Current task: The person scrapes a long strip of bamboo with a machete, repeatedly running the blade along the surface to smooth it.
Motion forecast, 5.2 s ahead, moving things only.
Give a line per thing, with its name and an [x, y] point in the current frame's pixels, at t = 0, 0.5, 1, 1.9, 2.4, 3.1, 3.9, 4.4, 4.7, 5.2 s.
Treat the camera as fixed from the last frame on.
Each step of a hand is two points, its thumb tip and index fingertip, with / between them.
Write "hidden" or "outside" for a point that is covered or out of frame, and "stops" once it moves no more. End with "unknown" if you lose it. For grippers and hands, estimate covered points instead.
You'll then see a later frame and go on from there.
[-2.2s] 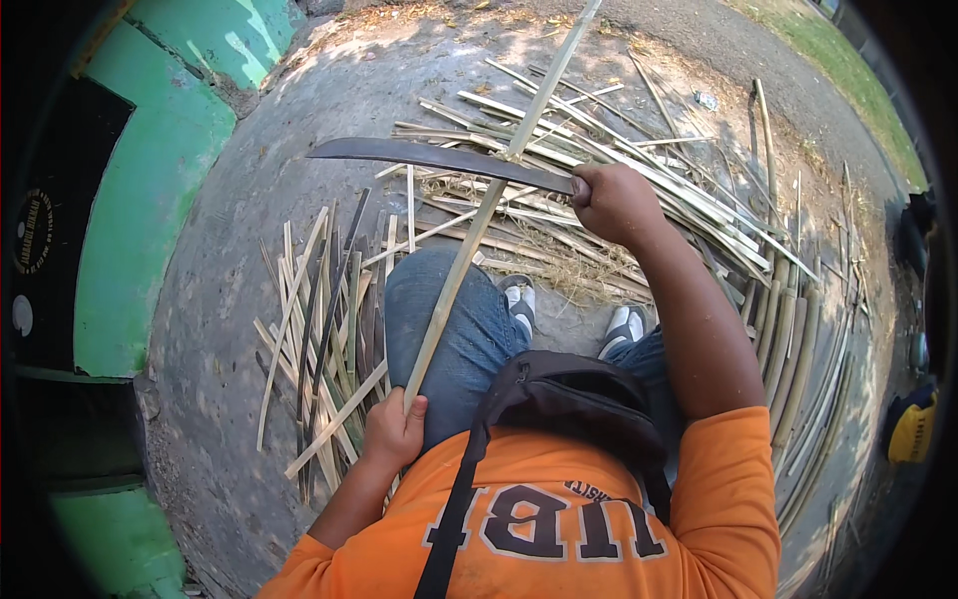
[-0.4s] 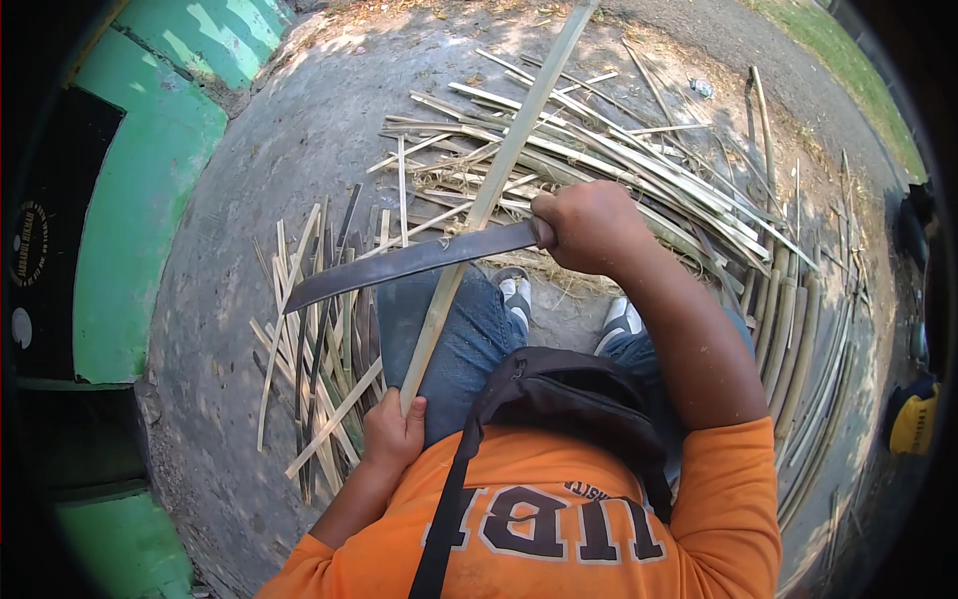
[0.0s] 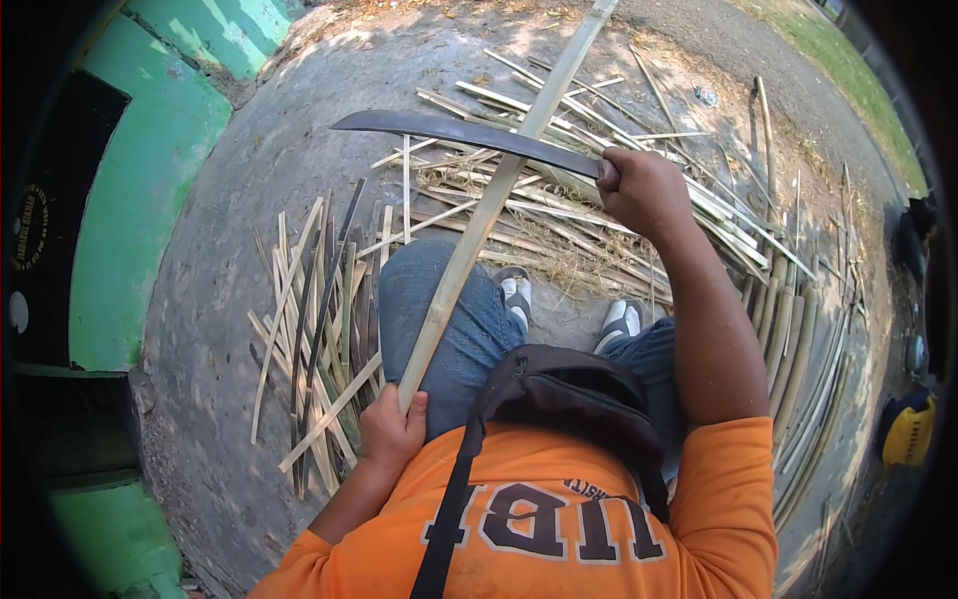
machete: [482, 136] [514, 106] [525, 80] [406, 258] [396, 279] [428, 229] [425, 227] [416, 262] [409, 266] [400, 274]
pale flat bamboo strip: [491, 205] [501, 215] [505, 219] [476, 203] [472, 207] [480, 207] [490, 205] [493, 198] [486, 196] [475, 203]
left hand: [426, 391]/[405, 404] [416, 408]/[409, 419] [433, 427]/[413, 429] [411, 367]/[417, 387] [434, 376]/[418, 387] [428, 369]/[418, 381] [428, 373]/[417, 384] stops
right hand: [607, 170]/[610, 171] [620, 167]/[623, 172] [629, 156]/[632, 165] [540, 246]/[539, 243] [527, 254]/[530, 250] [552, 227]/[556, 228] [559, 219]/[564, 220] [548, 230]/[554, 229] [540, 241]/[544, 237] [533, 245]/[534, 244]

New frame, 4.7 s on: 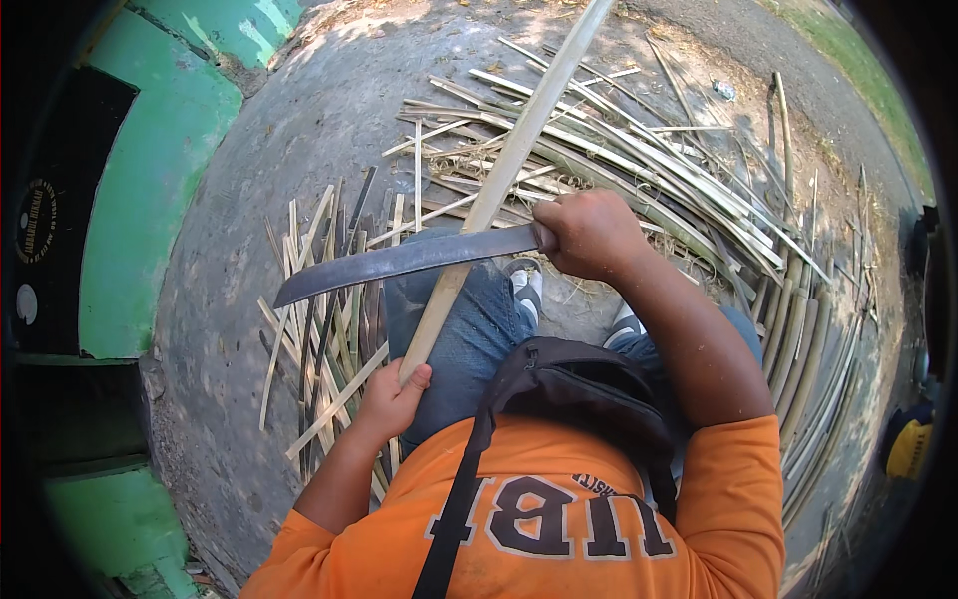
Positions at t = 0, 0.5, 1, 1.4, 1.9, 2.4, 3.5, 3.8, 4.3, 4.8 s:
machete: [416, 256] [406, 265] [407, 273] [411, 263] [427, 254] [427, 281] [441, 249] [463, 218] [453, 209] [434, 206]
left hand: [429, 363]/[425, 378] [428, 364]/[424, 380] [430, 366]/[424, 376] [432, 367]/[424, 374] [431, 368]/[423, 374] [430, 368]/[423, 375] [423, 381]/[415, 388] [407, 409]/[407, 419] [398, 403]/[410, 426] [406, 406]/[410, 424]
right hand: [551, 233]/[556, 229] [545, 237]/[546, 237] [547, 233]/[551, 235] [550, 229]/[559, 224] [569, 220]/[570, 218] [564, 233]/[566, 229] [577, 215]/[588, 213] [592, 209]/[601, 205] [588, 216]/[589, 215] [569, 214]/[572, 214]

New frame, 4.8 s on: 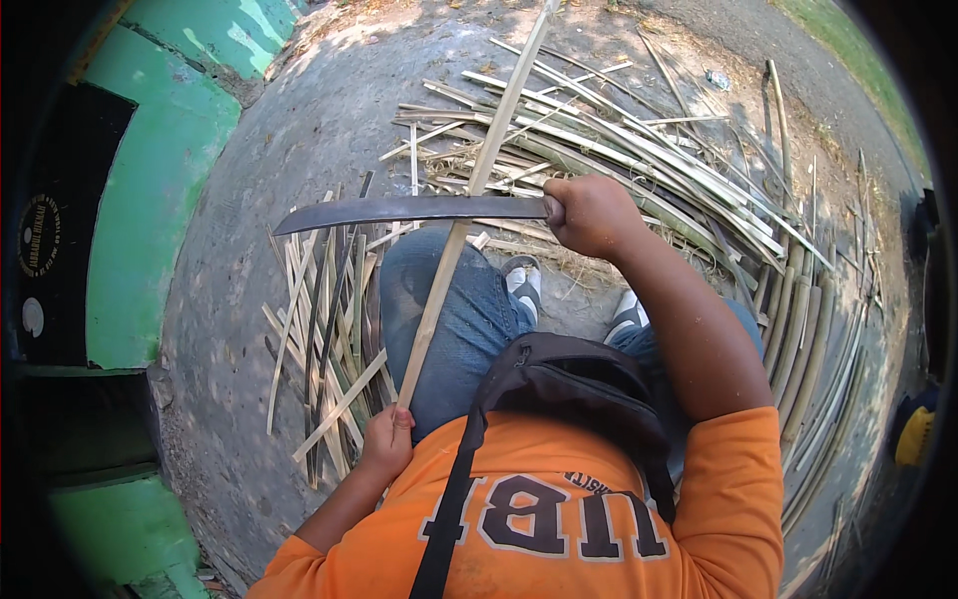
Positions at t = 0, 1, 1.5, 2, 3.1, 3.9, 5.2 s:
machete: [422, 208] [466, 103] [417, 221] [432, 196] [433, 144] [416, 218] [396, 263]
pale flat bamboo strip: [472, 195] [476, 202] [477, 197] [472, 214] [474, 194] [472, 195] [465, 211]
right hand: [555, 209]/[558, 209] [577, 168]/[580, 174] [547, 211]/[551, 210] [557, 196]/[564, 197] [568, 186]/[573, 184] [550, 215]/[554, 216] [528, 233]/[530, 230]

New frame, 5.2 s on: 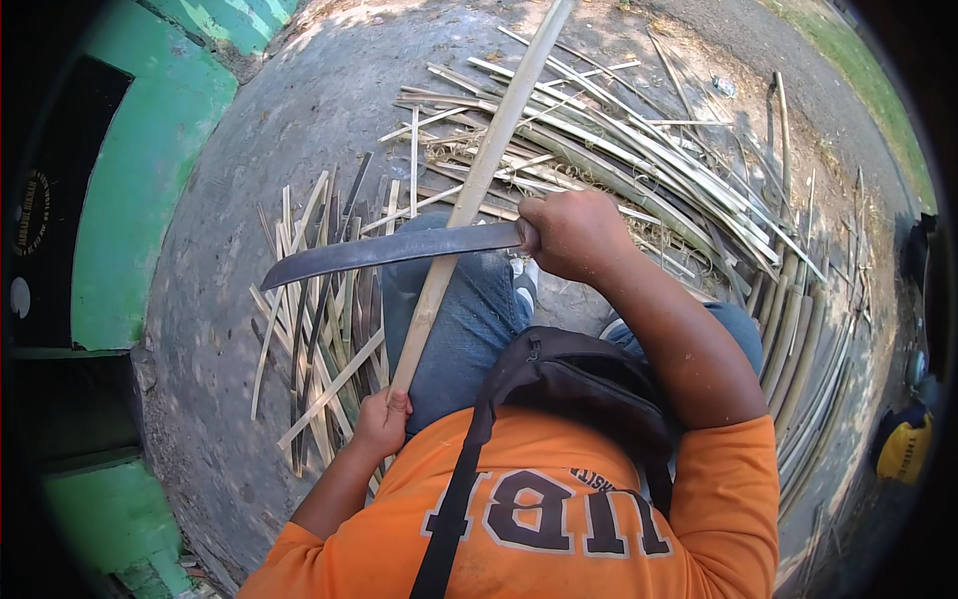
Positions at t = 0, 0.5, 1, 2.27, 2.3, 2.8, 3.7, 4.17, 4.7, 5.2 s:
machete: [404, 246] [410, 229] [415, 231] [459, 142] [454, 140] [531, 51] [664, 38] [748, 75] [727, 254] [718, 246]
pale flat bamboo strip: [470, 198] [468, 199] [469, 195] [474, 195] [473, 193] [471, 188] [312, 332] [312, 332] hidden hidden
left hand: [400, 386]/[407, 408] [402, 386]/[407, 408] [401, 385]/[408, 408] [399, 379]/[408, 406] [400, 380]/[408, 406] [396, 381]/[407, 406] [343, 455]/[325, 461] [346, 397]/[348, 400] [338, 177]/[343, 179] [446, 143]/[446, 144]
right hand: [543, 224]/[545, 222] [550, 210]/[555, 210] [554, 205]/[560, 204] [583, 173]/[588, 176] [579, 177]/[584, 179] [614, 141]/[626, 147] [686, 140]/[703, 157] [756, 152]/[769, 166] [738, 300]/[752, 291] [741, 288]/[751, 280]

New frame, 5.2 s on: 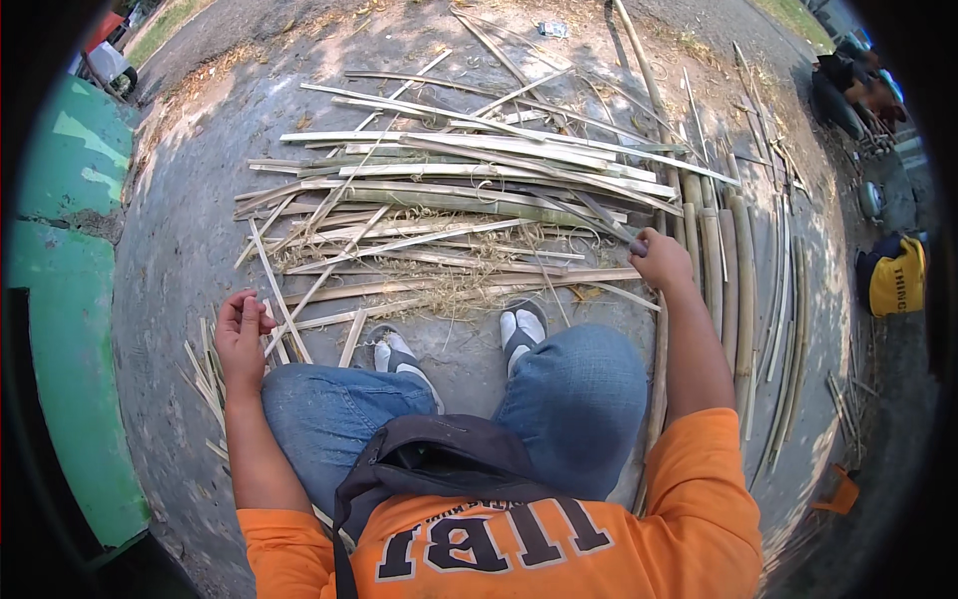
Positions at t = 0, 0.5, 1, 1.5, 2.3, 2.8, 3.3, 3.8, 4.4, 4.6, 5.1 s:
machete: [591, 219] [622, 227] [633, 234] [660, 232] [651, 275] [565, 227] [520, 234] [559, 227] [602, 134] [601, 73] [343, 215]
dark thin bamboo strip: hidden hidden hidden hidden [476, 227] [479, 228] [456, 225] [508, 235] [634, 218] [627, 195] [438, 166]
green bamboo slat: hidden hidden hidden hidden [489, 245] [485, 241] [453, 235] [437, 238] stops
right hand: [634, 253]/[644, 237] [662, 246]/[677, 244] [680, 287]/[693, 286] [693, 275]/[704, 275] [709, 302]/[709, 295] [606, 274]/[615, 271] [578, 276]/[581, 265] [635, 254]/[642, 249] [777, 157]/[791, 162] [858, 131]/[871, 129] unknown

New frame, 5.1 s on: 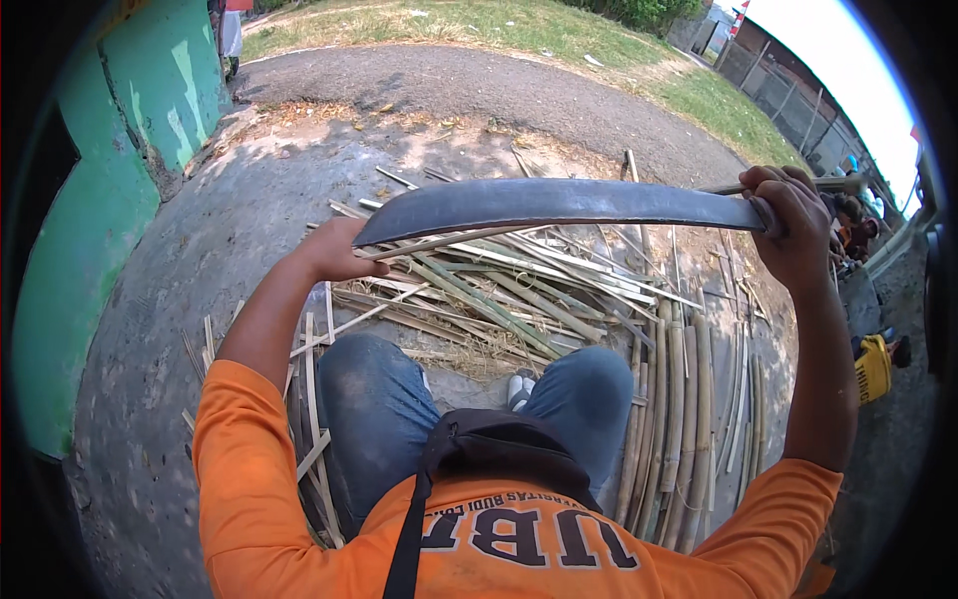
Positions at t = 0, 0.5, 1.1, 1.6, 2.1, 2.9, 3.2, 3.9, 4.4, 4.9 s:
machete: [569, 202] [569, 177] [668, 191] [565, 170] [361, 302] [344, 275] [358, 289] [353, 296] [373, 260] [353, 295]
dark thin bamboo strip: [561, 219] [516, 205] [321, 290] [316, 207] [402, 227] [429, 213] [448, 217] [444, 229] [447, 222] [452, 207]
left hand: [392, 269]/[388, 233] [355, 319]/[343, 328] [343, 432]/[327, 437] [354, 347]/[342, 361] [384, 349]/[367, 362] [398, 317]/[386, 328] [407, 322]/[399, 332] [407, 321]/[399, 335] [403, 325]/[396, 333] [404, 323]/[396, 327]
right hand: [756, 198]/[761, 190] [716, 177]/[724, 173] [637, 218]/[646, 230] [550, 221]/[561, 231] [456, 311]/[466, 304] [455, 293]/[463, 287] [459, 294]/[466, 292] [450, 302]/[457, 300] [458, 291]/[466, 290] [454, 298]/[459, 296]

